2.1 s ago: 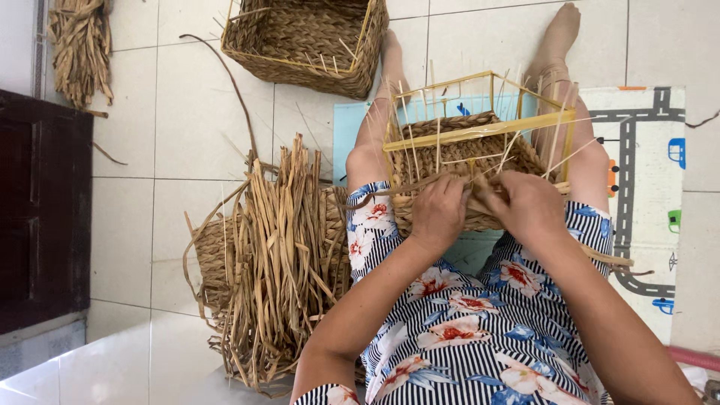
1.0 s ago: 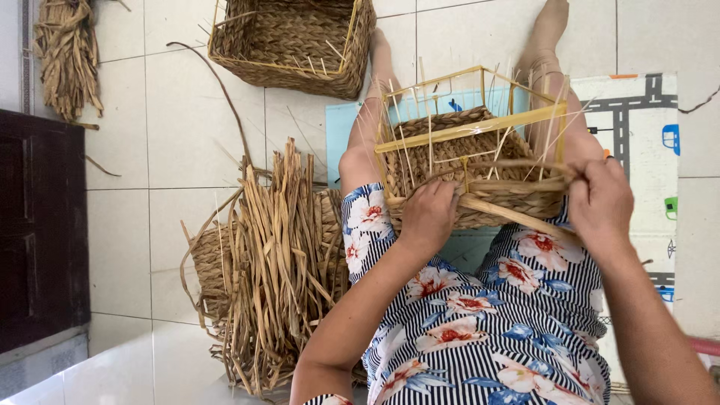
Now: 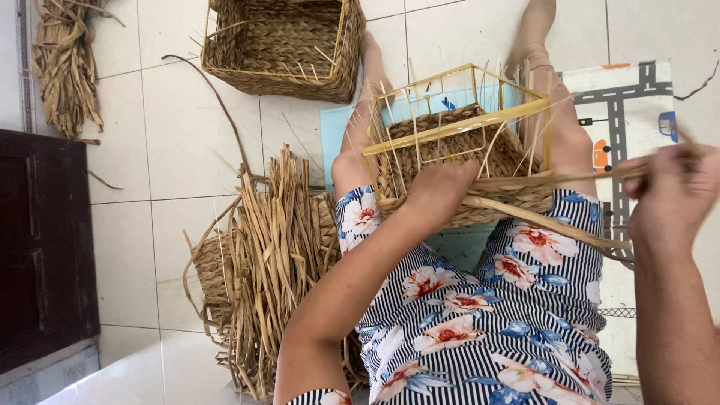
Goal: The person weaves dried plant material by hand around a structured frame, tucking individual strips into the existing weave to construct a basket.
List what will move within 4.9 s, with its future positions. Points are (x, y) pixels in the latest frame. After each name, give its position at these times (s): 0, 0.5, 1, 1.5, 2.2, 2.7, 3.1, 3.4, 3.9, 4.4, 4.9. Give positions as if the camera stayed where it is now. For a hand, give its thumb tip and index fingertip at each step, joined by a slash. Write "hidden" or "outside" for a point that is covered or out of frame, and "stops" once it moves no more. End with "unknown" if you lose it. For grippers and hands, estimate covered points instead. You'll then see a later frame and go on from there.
partly woven basket with yellow frame: (457, 156) (456, 158) (454, 153) (454, 155) (456, 159) (453, 155) (443, 157) (443, 150) stops
dried weaving strands: (540, 182) (504, 185) (530, 136) (536, 149) (534, 155) (522, 182) (532, 164) (510, 175) (526, 182) (541, 186) (527, 173)
left hand: (462, 179)/(465, 174) (467, 190)/(473, 180) (471, 183)/(467, 175) (467, 191)/(466, 180) (467, 190)/(474, 187) (471, 185)/(476, 178) (465, 182)/(464, 180) (463, 176)/(454, 182) (468, 183)/(472, 177) (464, 187)/(464, 184) (475, 178)/(466, 179)
right hand: (630, 164)/(626, 167) (522, 192)/(529, 190) (505, 189)/(507, 174) (501, 204)/(504, 183) (490, 199)/(485, 196) (498, 202)/(483, 203) (489, 187)/(486, 159) (488, 193)/(494, 188) (506, 201)/(509, 190) (474, 173)/(473, 164) (542, 173)/(547, 143)

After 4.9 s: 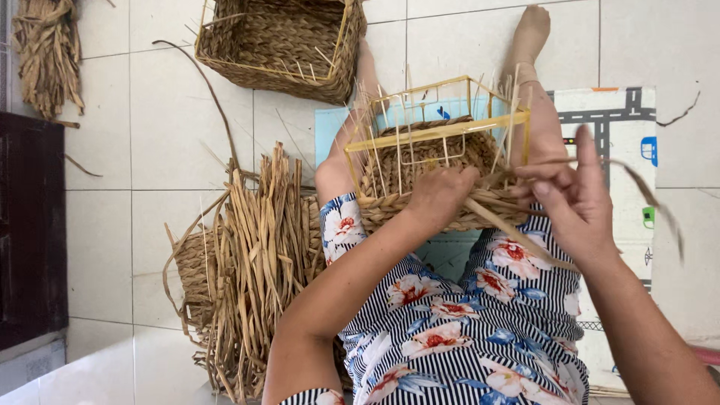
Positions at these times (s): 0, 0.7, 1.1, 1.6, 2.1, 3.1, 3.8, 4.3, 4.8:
dried weaving strands: (523, 186) (525, 197) (548, 174) (537, 205) (524, 189) (534, 176) (551, 184) (515, 220) (531, 179)
left hand: (472, 187)/(463, 188) (479, 191)/(480, 187) (483, 189)/(482, 192) (483, 195)/(478, 190) (487, 194)/(486, 188) (497, 197)/(492, 194) (503, 185)/(500, 182) (508, 185)/(501, 190) (516, 194)/(512, 188)
right hand: (538, 186)/(544, 158) (506, 229)/(515, 209) (507, 196)/(513, 191) (495, 185)/(492, 179) (532, 189)/(538, 173) (526, 199)/(548, 192) (546, 192)/(518, 199) (521, 202)/(531, 201) (536, 181)/(548, 178)

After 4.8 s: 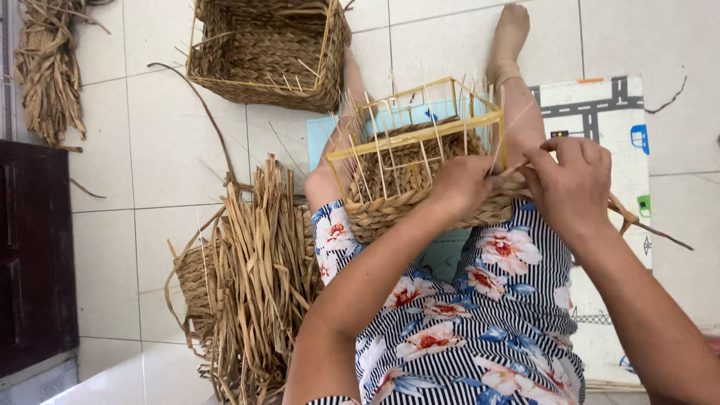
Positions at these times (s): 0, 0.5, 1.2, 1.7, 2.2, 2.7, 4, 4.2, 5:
partly woven basket with yellow frame: (419, 164) (419, 167) (423, 168) (424, 166) (420, 171) (419, 167) (490, 212) (489, 186) (485, 187)
dried weaving strands: (518, 173) (530, 187) (527, 194) (539, 190) (566, 193) (568, 188) (497, 325) (466, 264) (416, 260)
left hand: (504, 189)/(500, 184) (495, 186)/(495, 177) (494, 182)/(498, 182) (501, 181)/(500, 183) (500, 179)/(491, 171) (519, 169)/(519, 170) (382, 302)/(388, 294) (343, 242)/(347, 235) (356, 222)/(355, 211)
right hand: (521, 176)/(533, 171) (512, 152)/(512, 141) (527, 163)/(528, 159) (565, 149)/(573, 134) (672, 184)/(678, 173) (581, 210)/(571, 192) (646, 130)/(633, 135) (636, 153)/(638, 148) (383, 224)/(388, 220)

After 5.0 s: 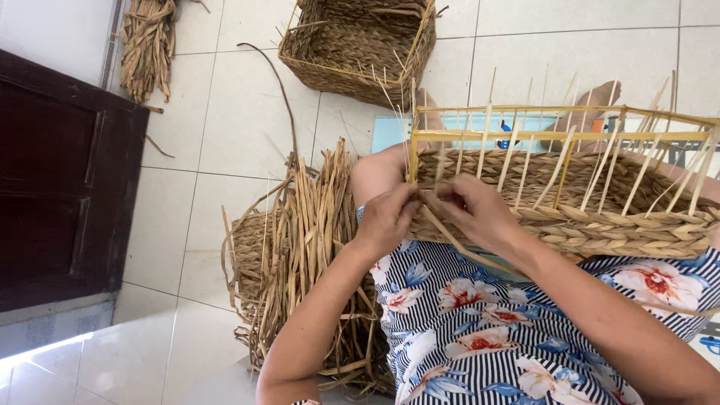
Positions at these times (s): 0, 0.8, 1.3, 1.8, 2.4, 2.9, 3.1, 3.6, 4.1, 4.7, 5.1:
partly woven basket with yellow frame: (560, 186) (559, 182) (562, 179) (566, 177) (564, 178) (563, 178) (564, 181) (566, 178) (549, 181) (514, 184) (503, 179)
dried weaving strands: (472, 250) (461, 233) (483, 199) (538, 199) (481, 216) (475, 203) (489, 195) (510, 211) (484, 212) (479, 210) (496, 214)
left hand: (418, 202)/(419, 192) (438, 193)/(434, 189) (453, 206)/(456, 194) (450, 198)/(447, 189) (459, 189)/(451, 187) (466, 206)/(478, 194) (474, 201)/(476, 193) (467, 200)/(464, 187) (468, 198)/(472, 193) (467, 201)/(468, 193) (309, 243)/(303, 244)
right hand: (442, 210)/(447, 207) (463, 213)/(460, 200) (501, 203)/(502, 193) (472, 192)/(466, 191) (498, 216)/(502, 206) (480, 217)/(484, 205) (504, 199)/(501, 186) (487, 196)/(484, 185) (491, 207)/(491, 190) (484, 212)/(488, 205) (512, 210)/(526, 207)

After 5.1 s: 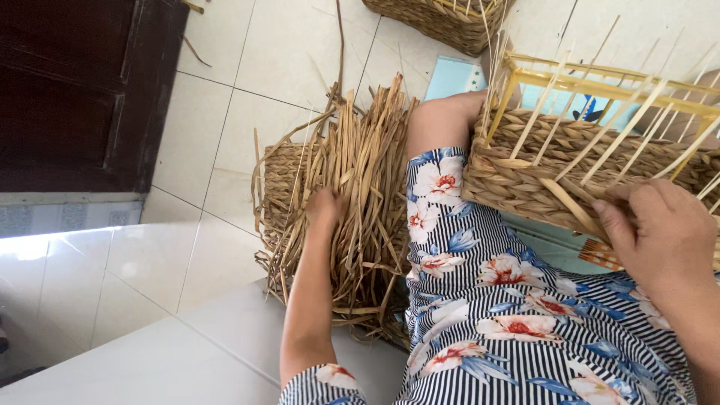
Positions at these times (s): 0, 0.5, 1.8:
partly woven basket with yellow frame: (596, 163) (598, 160) (683, 178)
dried weaving strands: (574, 202) (566, 194) (602, 205)
single dried plant strip: (338, 191) (337, 192) outside
left hand: (344, 193)/(337, 193) (346, 190)/(344, 195) (579, 218)/(582, 208)
right hand: (596, 203)/(616, 201) (570, 221)/(580, 217) (608, 236)/(611, 216)

